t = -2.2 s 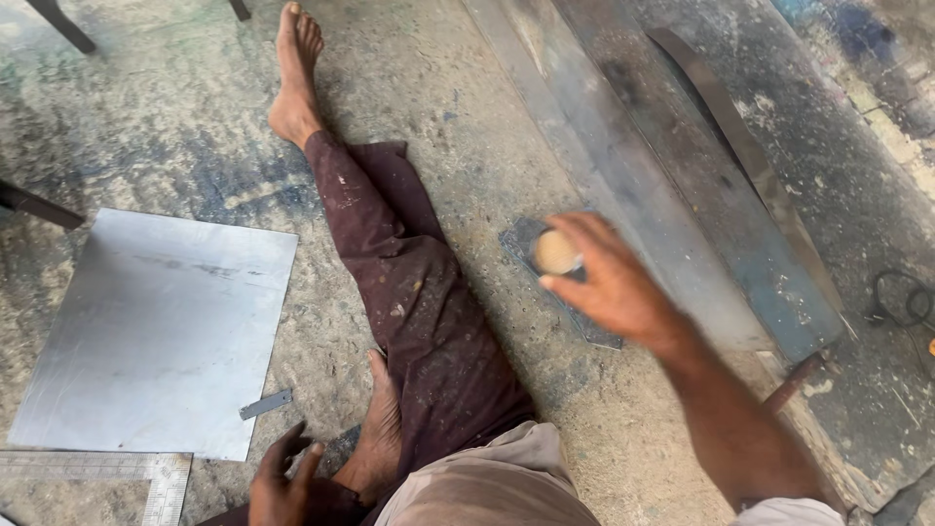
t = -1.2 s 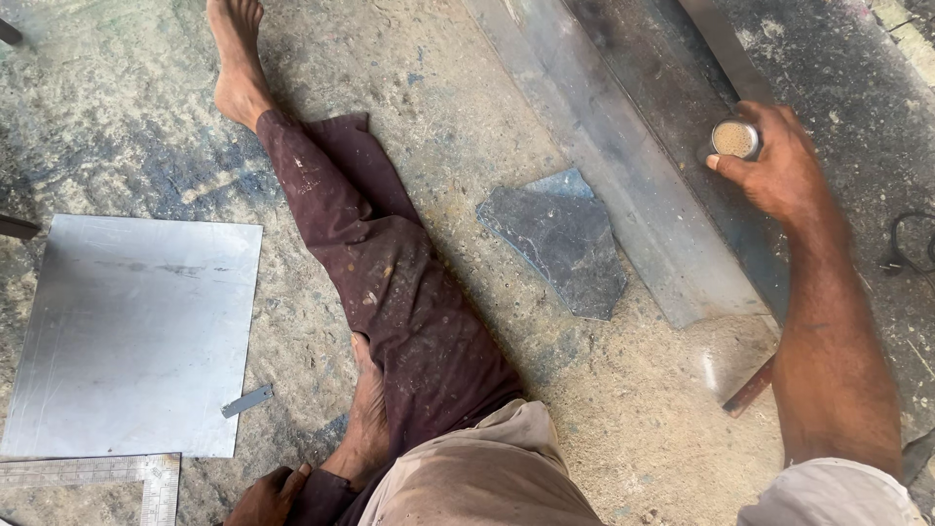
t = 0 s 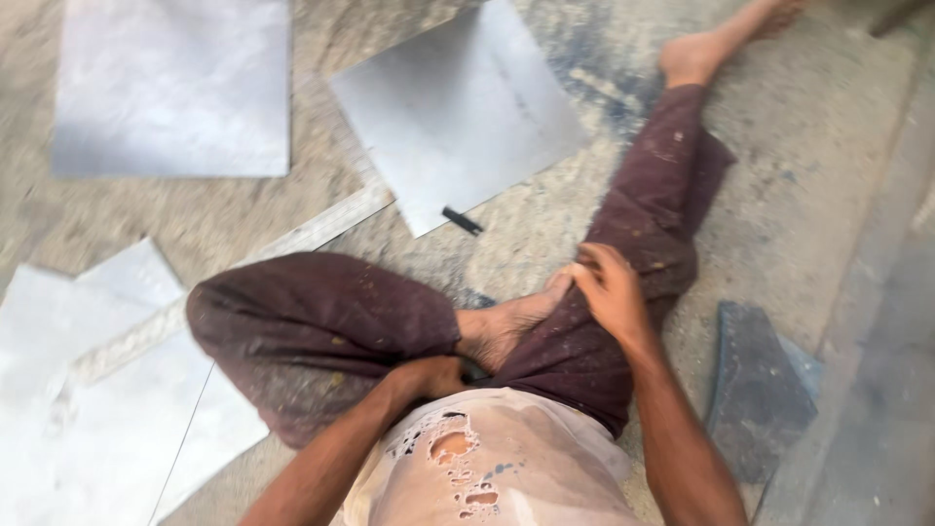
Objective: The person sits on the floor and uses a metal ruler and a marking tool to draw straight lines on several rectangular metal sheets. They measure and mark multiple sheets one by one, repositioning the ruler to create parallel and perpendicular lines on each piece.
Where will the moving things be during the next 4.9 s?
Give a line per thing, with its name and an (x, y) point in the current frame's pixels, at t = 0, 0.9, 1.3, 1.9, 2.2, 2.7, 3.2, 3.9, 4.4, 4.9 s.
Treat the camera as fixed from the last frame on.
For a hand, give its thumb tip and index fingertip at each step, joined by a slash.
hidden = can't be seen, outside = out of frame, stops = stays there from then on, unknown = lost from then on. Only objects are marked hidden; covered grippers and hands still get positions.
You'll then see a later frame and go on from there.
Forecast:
small dark flat marking tool: (462, 221) (473, 177) (509, 135) (508, 157) (510, 158) (505, 163) (493, 146) (452, 131) (460, 141) (510, 157)
left hand: (482, 397)/(481, 387) (456, 318)/(462, 310) (336, 109)/(335, 88) (371, 110)/(361, 85) (378, 116)/(373, 84) (379, 118)/(374, 85) (382, 114)/(376, 81) (380, 109)/(375, 76) (378, 101)/(373, 70) (389, 89)/(382, 55)
right hand: (575, 264)/(579, 241) (442, 163)/(446, 149) (469, 90)/(470, 92) (466, 104)/(470, 108) (469, 109)/(473, 112) (469, 117)/(471, 117) (460, 102)/(462, 99) (425, 83)/(416, 56) (437, 88)/(425, 62) (480, 110)/(478, 83)

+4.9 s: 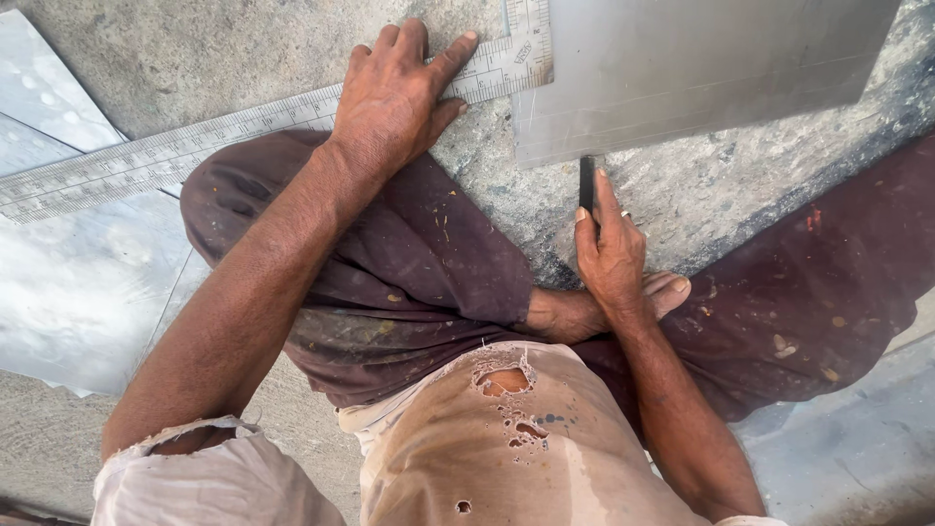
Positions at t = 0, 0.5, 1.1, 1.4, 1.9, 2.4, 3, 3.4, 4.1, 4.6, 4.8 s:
small dark flat marking tool: (587, 186) (589, 184) (608, 127) (576, 92) (590, 144) outside outside (780, 129) (770, 132) (772, 132) (760, 130)
L-shaped steel ruler: (285, 117) (293, 114) (293, 114) (292, 112) (289, 119) (381, 83) (529, 39) (535, 46) (557, 49) stops
left hand: (459, 109)/(470, 38) (468, 111)/(477, 38) (470, 109)/(480, 36) (470, 108)/(482, 34) (475, 113)/(491, 38) (643, 81)/outside (764, 23)/outside (750, 10)/outside (769, 3)/outside (767, 5)/outside outside
right hand: (582, 211)/(603, 167) (583, 208)/(606, 163) (603, 154)/(623, 103) (575, 129)/(590, 73) (604, 176)/(599, 120) outside (925, 130)/(909, 138) (765, 150)/(759, 152) (755, 151)/(749, 155) (756, 152)/(750, 157) (746, 149)/(741, 157)

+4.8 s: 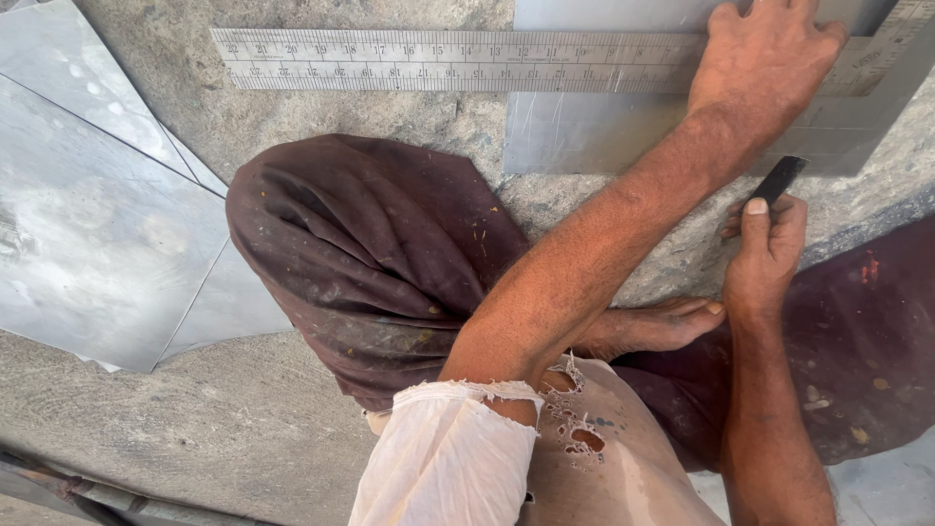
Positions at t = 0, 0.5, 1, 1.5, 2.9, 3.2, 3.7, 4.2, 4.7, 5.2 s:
small dark flat marking tool: (776, 183) (765, 175) (764, 175) (770, 187) (849, 151) (841, 224) (855, 213) (894, 181) (901, 156) (852, 171)
L-shaped steel ruler: (584, 61) (575, 59) (575, 60) (582, 68) (658, 111) (669, 109) (693, 98) (704, 93) stops
left hand: (784, 61)/(808, 36) (779, 51)/(816, 13) (777, 39)/outside (780, 56)/(823, 15) (777, 136)/(816, 85) (783, 136)/(825, 82) (799, 130)/(847, 75) (808, 128)/(856, 73) (809, 120)/(860, 65) (806, 119)/(852, 64)
right hand: (761, 199)/(755, 204) (749, 192)/(744, 198) (749, 191)/(742, 198) (753, 206)/(747, 209) (830, 182)/(883, 142) (818, 247)/(869, 214) (836, 237)/(879, 205) (871, 207)/(924, 172) (874, 183)/(931, 144) (840, 197)/(888, 158)

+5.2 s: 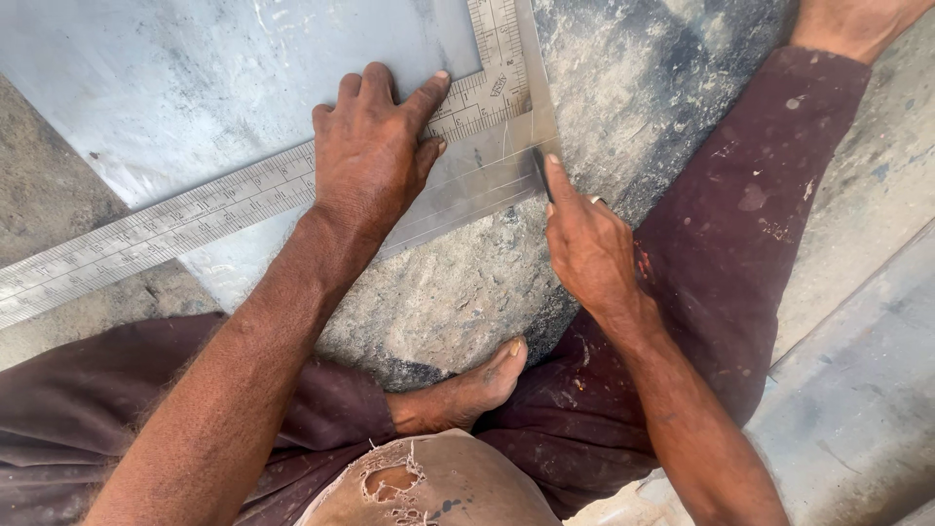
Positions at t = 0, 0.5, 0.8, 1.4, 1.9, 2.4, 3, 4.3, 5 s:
small dark flat marking tool: (542, 174) (555, 206) (575, 199) (569, 140) (561, 128) (562, 137) (597, 271) (667, 315) (543, 248)
L-shaped steel ruler: (278, 181) (277, 181) (289, 172) (292, 169) (294, 171) (289, 176) (234, 248) (51, 470) (215, 164)
left hand: (442, 150)/(438, 82) (442, 149)/(438, 81) (453, 140)/(452, 70) (455, 141)/(453, 70) (456, 139)/(457, 67) (457, 141)/(456, 72) (426, 205)/(425, 140) unknown
right hand: (552, 202)/(562, 149) (564, 239)/(571, 188) (573, 232)/(590, 181) (569, 178)/(587, 120) (564, 167)/(583, 109) (568, 167)/(574, 118) (596, 297)/(623, 248) (534, 322)/(623, 317) (486, 307)/(520, 269)

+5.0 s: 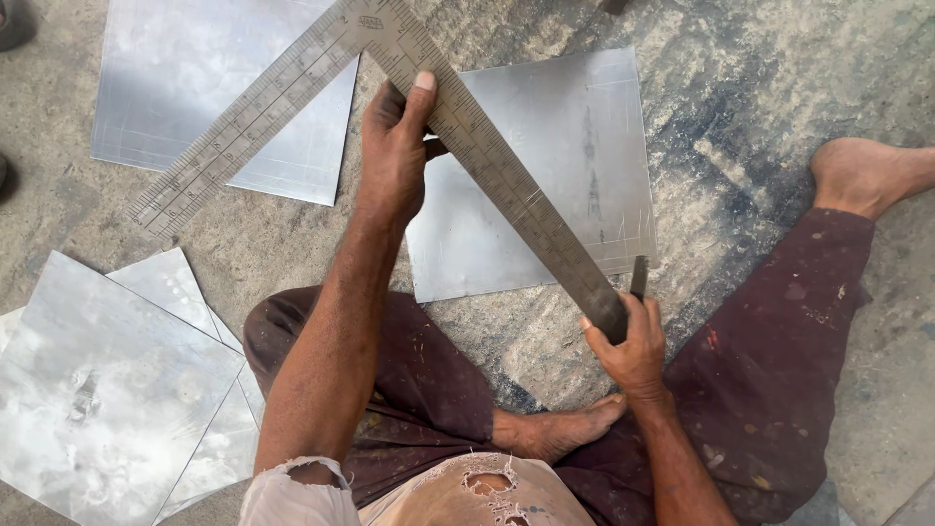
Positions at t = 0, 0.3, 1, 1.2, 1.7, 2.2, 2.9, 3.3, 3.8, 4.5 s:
small dark flat marking tool: (638, 279) (683, 282) (707, 295) (715, 302) (714, 295) (718, 307) (724, 362) (692, 361) (684, 330) (712, 342)
L-shaped steel ruler: (485, 155) (567, 123) (636, 107) (643, 119) (651, 109) (659, 128) (698, 211) (616, 203) (551, 158) (613, 130)
rectangular metal sheet: (538, 168) (538, 168) (538, 168) (538, 168) (526, 187) (539, 208) (469, 265) (482, 251) stops
left hand: (425, 83)/(443, 89) (414, 148)/(387, 133) (424, 142)/(420, 150) (434, 196)/(398, 183) (447, 215)/(396, 205) (427, 221)/(441, 217) (383, 340)/(394, 318) (448, 354)/(453, 341) (447, 284)/(410, 252) (404, 219)/(381, 212)
right hand: (586, 323)/(618, 293) (624, 319)/(660, 295) (636, 328)/(677, 310) (642, 332)/(684, 314) (643, 326)/(682, 306) (644, 336)/(684, 315) (652, 385)/(691, 364) (622, 390)/(662, 365) (617, 368)/(658, 339) (636, 368)/(683, 348)

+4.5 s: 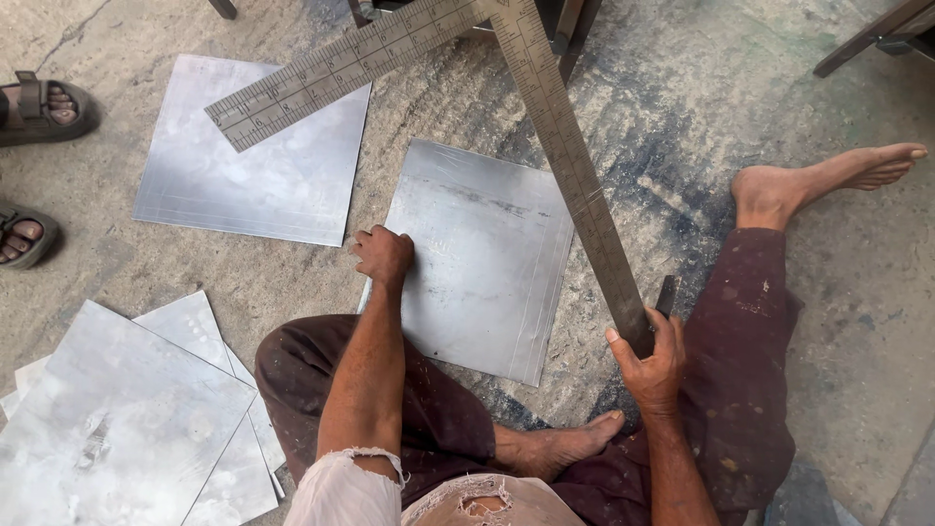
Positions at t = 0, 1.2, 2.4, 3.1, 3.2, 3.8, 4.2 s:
small dark flat marking tool: (666, 298) (675, 288) (622, 232) (593, 217) (593, 217) (600, 210) (602, 208)
L-shaped steel ruler: (560, 139) (614, 183) (507, 186) (508, 176) stops
rectangular metal sheet: (470, 260) (445, 255) (446, 247) stops
left hand: (400, 237)/(380, 234) (373, 184)/(367, 205) (412, 141)/(402, 126) (417, 134)/(411, 122) stops
right hand: (609, 332)/(645, 309) (619, 320)/(653, 300) (592, 275)/(613, 240) (568, 248)/(582, 221) (569, 248)/(583, 221) (575, 243)/(589, 215) (576, 243)/(590, 217)

